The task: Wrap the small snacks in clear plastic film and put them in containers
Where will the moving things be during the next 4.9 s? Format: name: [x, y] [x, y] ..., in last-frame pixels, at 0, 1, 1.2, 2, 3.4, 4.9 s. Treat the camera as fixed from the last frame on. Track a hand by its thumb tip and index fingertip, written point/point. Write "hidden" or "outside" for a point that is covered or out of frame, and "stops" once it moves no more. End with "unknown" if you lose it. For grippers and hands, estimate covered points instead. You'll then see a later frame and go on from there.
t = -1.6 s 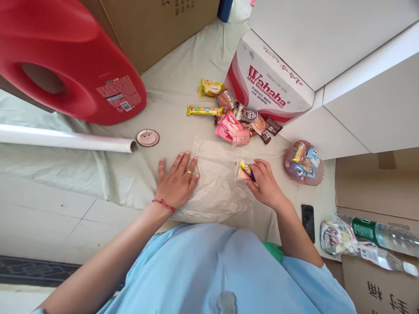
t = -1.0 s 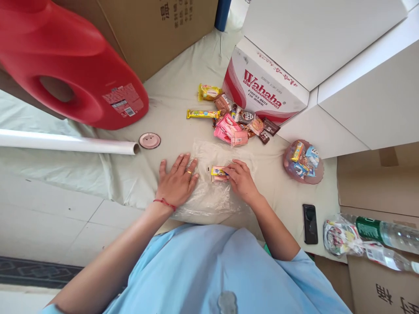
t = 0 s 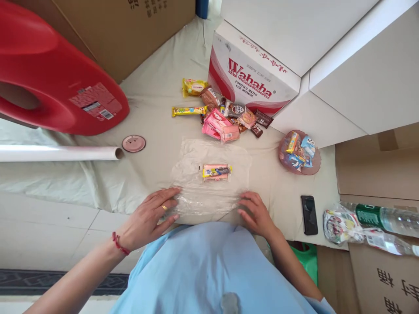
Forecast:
clear plastic film sheet: [211, 181] [208, 183] [208, 183] [214, 165] stops
left hand: [174, 215]/[177, 208] [183, 196]/[189, 178] [175, 215]/[186, 195] [187, 153]/[181, 154] [213, 179]/[220, 172] [206, 182]/[214, 177]
right hand: [240, 210]/[238, 202] [211, 178]/[209, 165] [224, 188]/[220, 175] [244, 166]/[241, 167] [222, 151]/[215, 146] [221, 179]/[208, 175]

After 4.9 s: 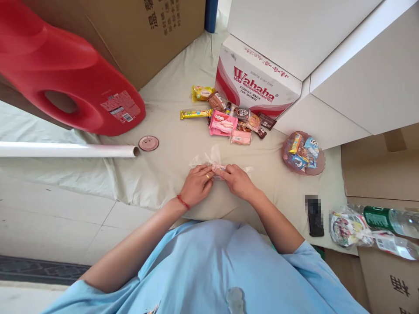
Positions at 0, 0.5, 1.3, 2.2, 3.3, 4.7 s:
clear plastic film sheet: [218, 167] [222, 170] [222, 172] [231, 172] [220, 170] hidden
left hand: [212, 180]/[220, 176] [206, 163]/[215, 151] [203, 172]/[198, 170] [221, 184]/[229, 172] [203, 199]/[212, 197] [210, 190]/[213, 184]
right hand: [226, 177]/[214, 174] [225, 178]/[210, 174] [223, 182]/[212, 174] [250, 173]/[248, 168] [206, 181]/[215, 167] unknown

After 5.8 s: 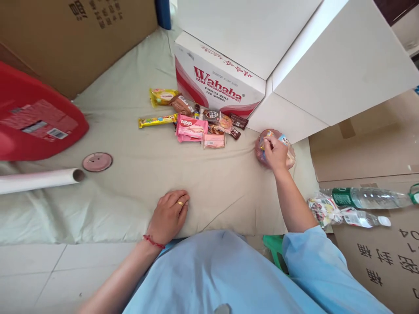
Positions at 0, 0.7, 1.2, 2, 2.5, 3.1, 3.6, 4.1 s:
roll of plastic film: [38, 181] [38, 181] [38, 181] [157, 199] [205, 206] [204, 207] [203, 209] [208, 206]
pink Nabati wafer packet: [192, 128] [194, 136] [198, 140] stops
small pale pink wafer packet: [213, 140] [220, 142] [221, 147] stops
left hand: [186, 203]/[190, 199] [186, 203]/[191, 202] [142, 204]/[150, 196] unknown
right hand: [266, 142]/[262, 141] [189, 140]/[188, 126] [221, 164]/[217, 158] [227, 174]/[223, 169] [220, 168]/[207, 161] [209, 163]/[204, 167] [214, 161]/[207, 170] [228, 162]/[215, 168]

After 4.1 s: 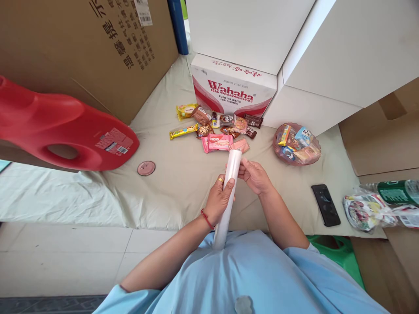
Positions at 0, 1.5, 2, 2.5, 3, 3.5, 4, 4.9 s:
left hand: [234, 178]/[232, 184] [222, 179]/[230, 189] [222, 176]/[237, 196] [225, 185]/[232, 197] [226, 186]/[233, 199] [227, 187]/[231, 196] [220, 184]/[234, 198] [236, 193]/[231, 191]
right hand: [243, 158]/[232, 165] [225, 177]/[222, 173] [240, 185]/[227, 173] [232, 182]/[225, 174] [226, 180]/[227, 178] [232, 175]/[226, 178] [232, 175]/[226, 179] [233, 174]/[225, 174]

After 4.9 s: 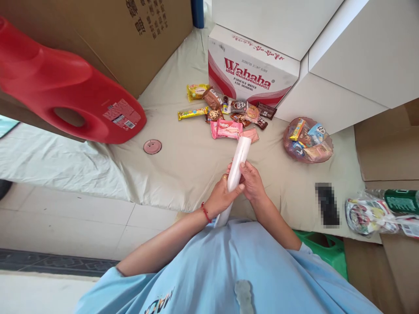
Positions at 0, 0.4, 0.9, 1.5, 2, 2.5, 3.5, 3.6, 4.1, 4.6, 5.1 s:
roll of plastic film: [232, 181] [233, 180] [235, 183] [243, 189] [236, 186] [237, 184] [236, 186] [235, 185] [232, 185] [234, 183] [238, 185]
left hand: [242, 182]/[236, 180] [243, 184]/[236, 187] [241, 186]/[236, 191] [234, 191]/[239, 200] [238, 187]/[238, 196] [232, 185]/[238, 191] [245, 195]/[237, 193] [245, 197]/[237, 192] [244, 204]/[237, 189] [241, 203]/[236, 183] [247, 208]/[238, 190]
right hand: [242, 162]/[233, 162] [244, 162]/[233, 159] [232, 172]/[233, 168] [249, 186]/[236, 169] [241, 174]/[240, 173] [243, 173]/[237, 169] [240, 177]/[238, 174] [239, 176]/[236, 174] [229, 192]/[229, 180] [224, 189]/[227, 180] [239, 195]/[231, 183]

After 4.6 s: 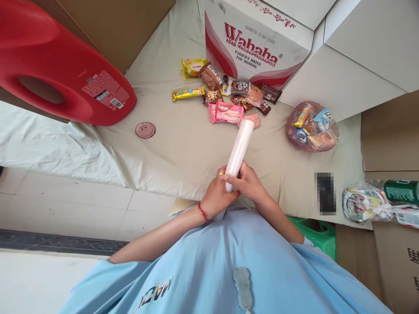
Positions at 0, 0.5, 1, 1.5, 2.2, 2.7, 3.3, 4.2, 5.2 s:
roll of plastic film: [233, 170] [237, 173] [237, 175] [243, 176] [238, 174] [237, 173] [235, 170] [239, 173] [239, 169]
left hand: [240, 190]/[235, 171] [246, 196]/[237, 177] [244, 196]/[239, 180] [236, 189]/[240, 193] [244, 201]/[238, 193] [244, 204]/[237, 193] [242, 198]/[235, 190] [244, 198]/[236, 187] [236, 183]/[237, 186]
right hand: [222, 176]/[226, 167] [238, 183]/[230, 171] [232, 177]/[228, 169] [244, 181]/[236, 169] [229, 187]/[233, 170] [234, 194]/[228, 176] [233, 182]/[227, 173] [244, 169]/[239, 166] [244, 169]/[238, 164]

